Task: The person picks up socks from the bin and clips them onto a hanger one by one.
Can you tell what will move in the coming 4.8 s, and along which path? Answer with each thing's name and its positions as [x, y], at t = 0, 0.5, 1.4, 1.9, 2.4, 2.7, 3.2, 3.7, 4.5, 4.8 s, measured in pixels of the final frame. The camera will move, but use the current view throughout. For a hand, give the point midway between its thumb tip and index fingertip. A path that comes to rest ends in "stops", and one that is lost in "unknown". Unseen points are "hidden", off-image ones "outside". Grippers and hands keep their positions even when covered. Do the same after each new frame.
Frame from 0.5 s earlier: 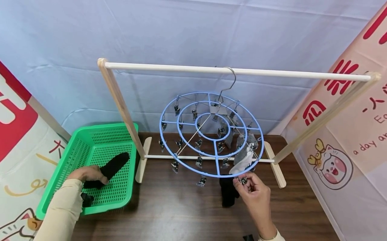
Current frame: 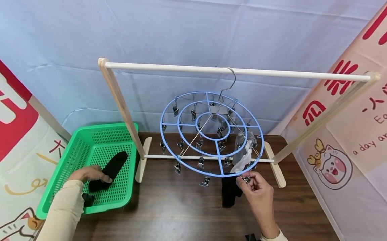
black sock: [111, 170] [111, 169] [117, 169] [121, 167] [130, 173] [134, 178] [149, 188] [161, 192] [176, 197] [181, 199]
left hand: [113, 178] [110, 175] [115, 169] [126, 168] [136, 171] [142, 168] [157, 170] [170, 177] [188, 182] [193, 184]
right hand: [244, 177] [249, 176] [252, 179] [241, 180] [220, 181] [211, 187] [215, 187] [218, 190] [223, 187] [223, 184]

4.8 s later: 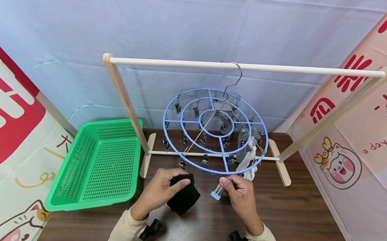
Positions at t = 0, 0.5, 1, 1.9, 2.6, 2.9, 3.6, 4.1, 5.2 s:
black sock: [184, 195] [192, 193] [197, 196] [203, 198] [204, 199] [204, 199] [202, 195] [203, 195] [202, 191]
left hand: [196, 180] [202, 184] [208, 186] [214, 186] [216, 186] [216, 187] [208, 187] [204, 189] [193, 190]
right hand: [226, 182] [227, 181] [226, 180] [224, 180] [225, 181] [226, 182] [219, 182] [214, 183] [217, 187]

